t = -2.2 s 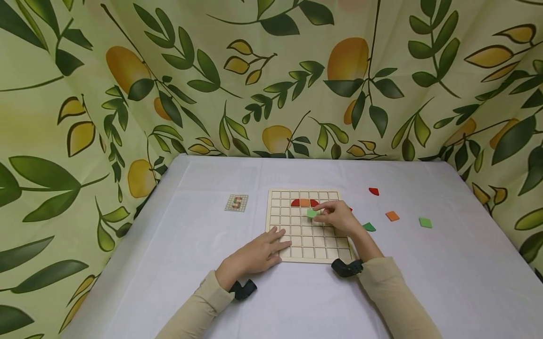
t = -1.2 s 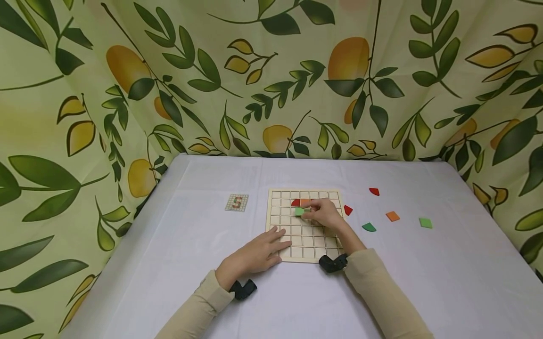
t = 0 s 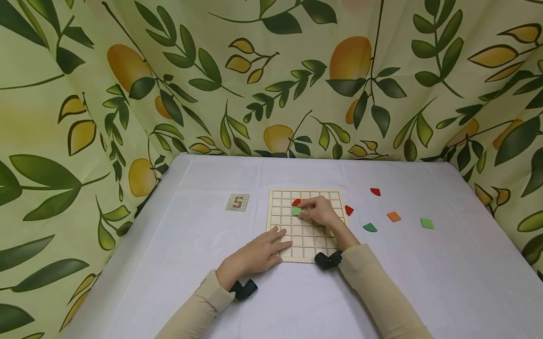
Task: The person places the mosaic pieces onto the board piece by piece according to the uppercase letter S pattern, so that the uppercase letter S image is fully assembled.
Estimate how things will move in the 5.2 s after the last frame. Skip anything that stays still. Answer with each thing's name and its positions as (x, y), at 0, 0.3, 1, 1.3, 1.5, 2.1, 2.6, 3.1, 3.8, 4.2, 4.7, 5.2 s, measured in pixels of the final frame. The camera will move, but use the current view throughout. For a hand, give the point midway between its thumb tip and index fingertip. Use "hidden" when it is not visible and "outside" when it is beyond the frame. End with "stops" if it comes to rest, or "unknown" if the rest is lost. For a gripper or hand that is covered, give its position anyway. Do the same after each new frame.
right hand: (302, 213) (301, 212) (301, 212) (302, 213) (303, 213) (306, 215) (313, 218) (322, 222) (334, 228) (340, 227) (354, 223) (366, 225)

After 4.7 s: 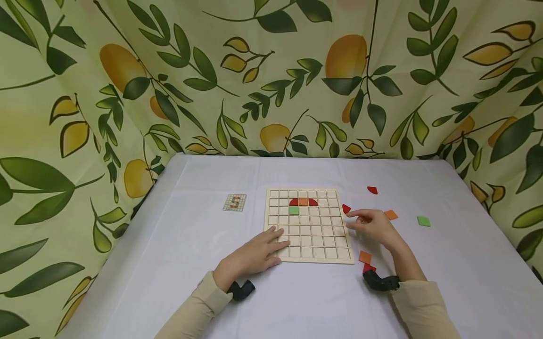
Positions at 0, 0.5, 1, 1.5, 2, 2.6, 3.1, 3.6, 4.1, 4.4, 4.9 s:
dark green quarter-circle tile: hidden hidden (366, 225) (367, 226) (367, 225) (361, 223) (351, 219) (337, 218) (325, 219) (317, 218) (308, 217)
right hand: (351, 222) (363, 224) (370, 228) (373, 228) (373, 229) (367, 225) (358, 222) (343, 220) (330, 221) (322, 220) (312, 219)

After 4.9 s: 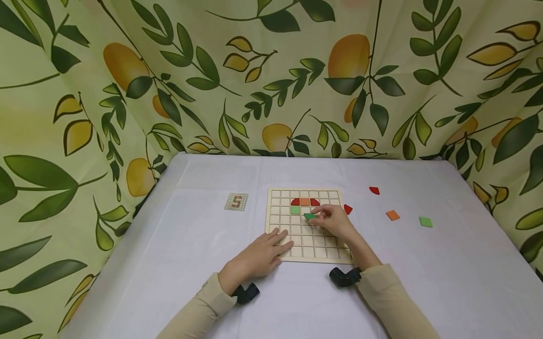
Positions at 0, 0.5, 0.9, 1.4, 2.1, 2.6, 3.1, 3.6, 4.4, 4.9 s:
dark green quarter-circle tile: (310, 217) (302, 216) (298, 217) stops
right hand: (313, 219) (306, 219) (302, 220) (301, 221) (301, 221) (301, 220) (302, 220) (309, 218) (339, 220) (355, 231)

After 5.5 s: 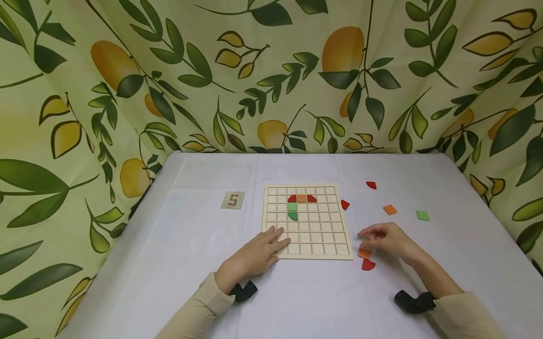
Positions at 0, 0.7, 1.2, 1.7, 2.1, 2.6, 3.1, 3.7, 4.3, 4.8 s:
orange square tile: (364, 252) (363, 251) (366, 247) (366, 247) (366, 246) (363, 244) (351, 236) (336, 228) (324, 221) (317, 218)
right hand: (364, 244) (363, 253) (366, 248) (374, 252) (373, 253) (369, 248) (357, 240) (342, 231) (329, 225) (323, 221)

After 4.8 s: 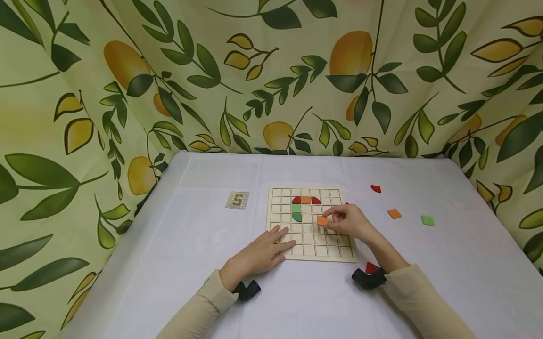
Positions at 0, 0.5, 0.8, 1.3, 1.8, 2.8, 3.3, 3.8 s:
orange square tile: (322, 220) (317, 219) (313, 218) (309, 218) stops
right hand: (327, 223) (321, 222) (318, 221) (314, 220) (312, 220) (311, 220) (315, 219) (321, 220)

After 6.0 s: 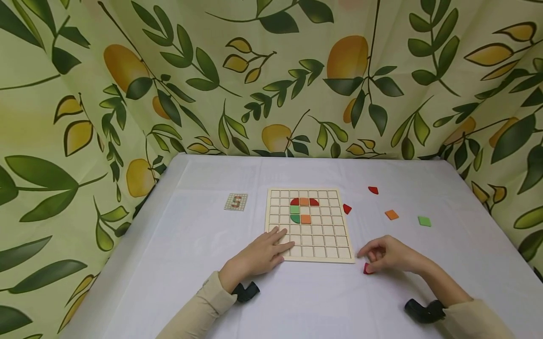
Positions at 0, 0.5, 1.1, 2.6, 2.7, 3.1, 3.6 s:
red quarter-circle tile: (368, 268) (369, 269) (367, 261) (361, 244) stops
right hand: (366, 267) (371, 272) (370, 264) (367, 250) (367, 250) (364, 247) (364, 247)

